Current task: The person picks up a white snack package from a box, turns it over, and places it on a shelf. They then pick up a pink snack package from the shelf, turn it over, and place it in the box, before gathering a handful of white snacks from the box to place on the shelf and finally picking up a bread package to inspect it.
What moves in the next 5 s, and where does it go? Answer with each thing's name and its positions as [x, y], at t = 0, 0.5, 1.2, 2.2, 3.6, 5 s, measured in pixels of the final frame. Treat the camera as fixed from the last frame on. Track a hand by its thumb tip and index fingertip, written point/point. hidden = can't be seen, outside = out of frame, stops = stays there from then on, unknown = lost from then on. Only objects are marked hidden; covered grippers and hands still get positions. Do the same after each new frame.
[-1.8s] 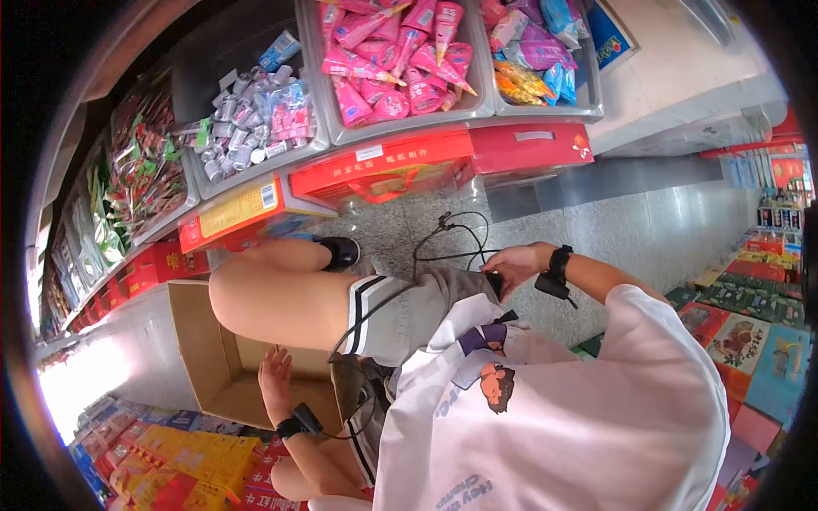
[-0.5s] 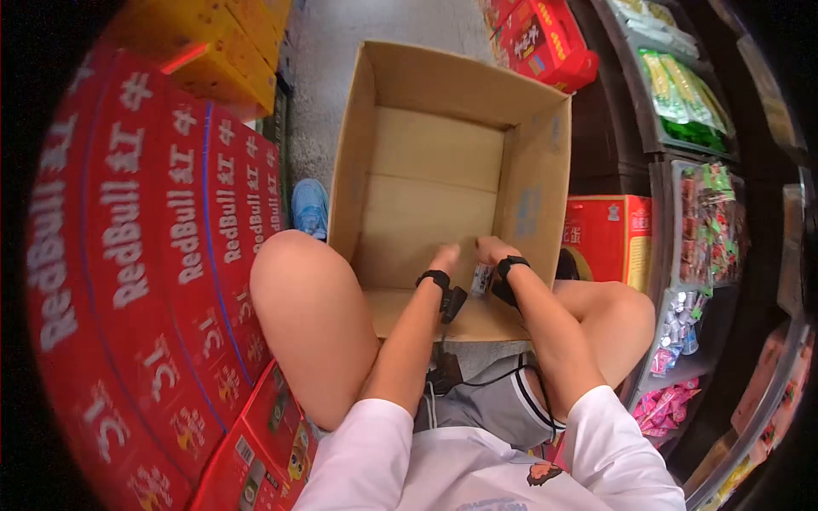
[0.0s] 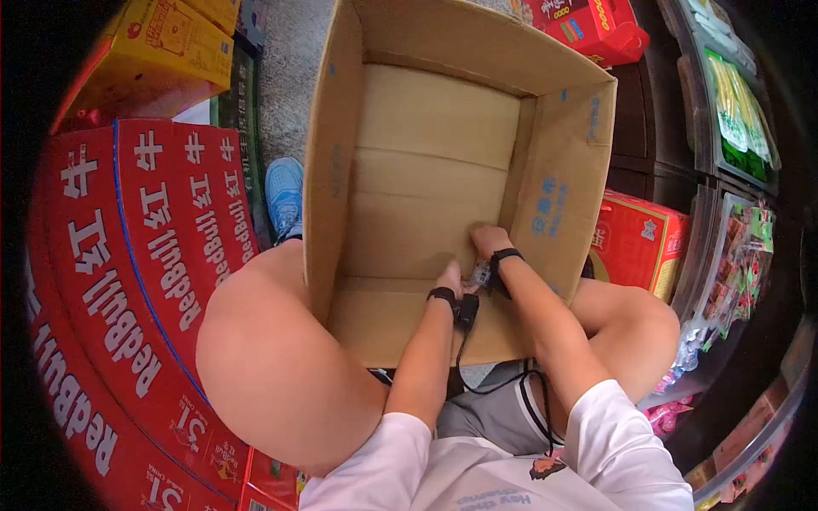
handful of white snack packets: [478, 273] [465, 241] [656, 422] hidden hidden hidden
left hand: [455, 255]/[462, 269] [452, 224]/[464, 231] [647, 345]/[657, 325] unknown
right hand: [480, 243]/[479, 240] [471, 221]/[470, 217] [674, 404]/[678, 392] unknown

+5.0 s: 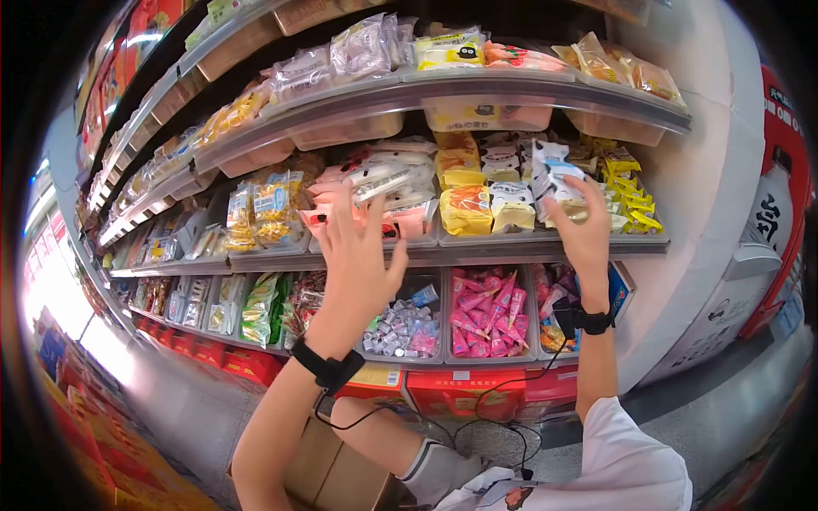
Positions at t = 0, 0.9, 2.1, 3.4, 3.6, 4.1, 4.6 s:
cow-print bread package: [559, 183] [209, 414] [243, 442] [272, 448] [268, 447] [263, 445] [256, 446]
left hand: [397, 244]/[380, 196] [189, 426]/[206, 401] [219, 445]/[236, 439] [250, 451]/[256, 448] [247, 452]/[253, 450] [240, 455]/[250, 449] [234, 454]/[240, 449]
right hand: [551, 204]/[569, 181] [245, 468]/[209, 408] [243, 429]/[244, 435] [260, 427]/[259, 438] [256, 426]/[255, 438] [258, 426]/[260, 439] [250, 428]/[253, 444]

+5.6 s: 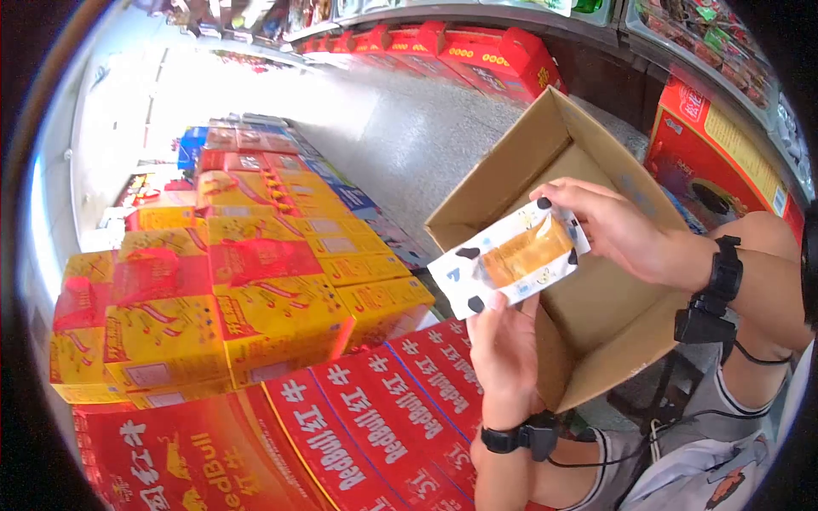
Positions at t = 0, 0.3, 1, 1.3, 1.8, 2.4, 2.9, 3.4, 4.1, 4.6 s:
cow-print bread package: [511, 257] [507, 259] [495, 266] [489, 266] [493, 268] [507, 272] [501, 280] [489, 295] [505, 285] [516, 277]
left hand: [495, 296]/[484, 257] [500, 300]/[478, 259] [491, 298]/[479, 264] [484, 302]/[474, 266] [476, 300]/[479, 266] [471, 290]/[477, 257] [462, 298]/[468, 263] [446, 309]/[456, 269] [462, 302]/[470, 262] [472, 296]/[477, 259]
right hand: [554, 186]/[532, 201] [545, 204]/[529, 203] [538, 231]/[524, 203] [532, 234]/[521, 208] [532, 244]/[520, 205] [539, 255]/[524, 204] [535, 262]/[521, 220] [522, 283]/[506, 232] [538, 271]/[524, 222] [557, 234]/[540, 212]

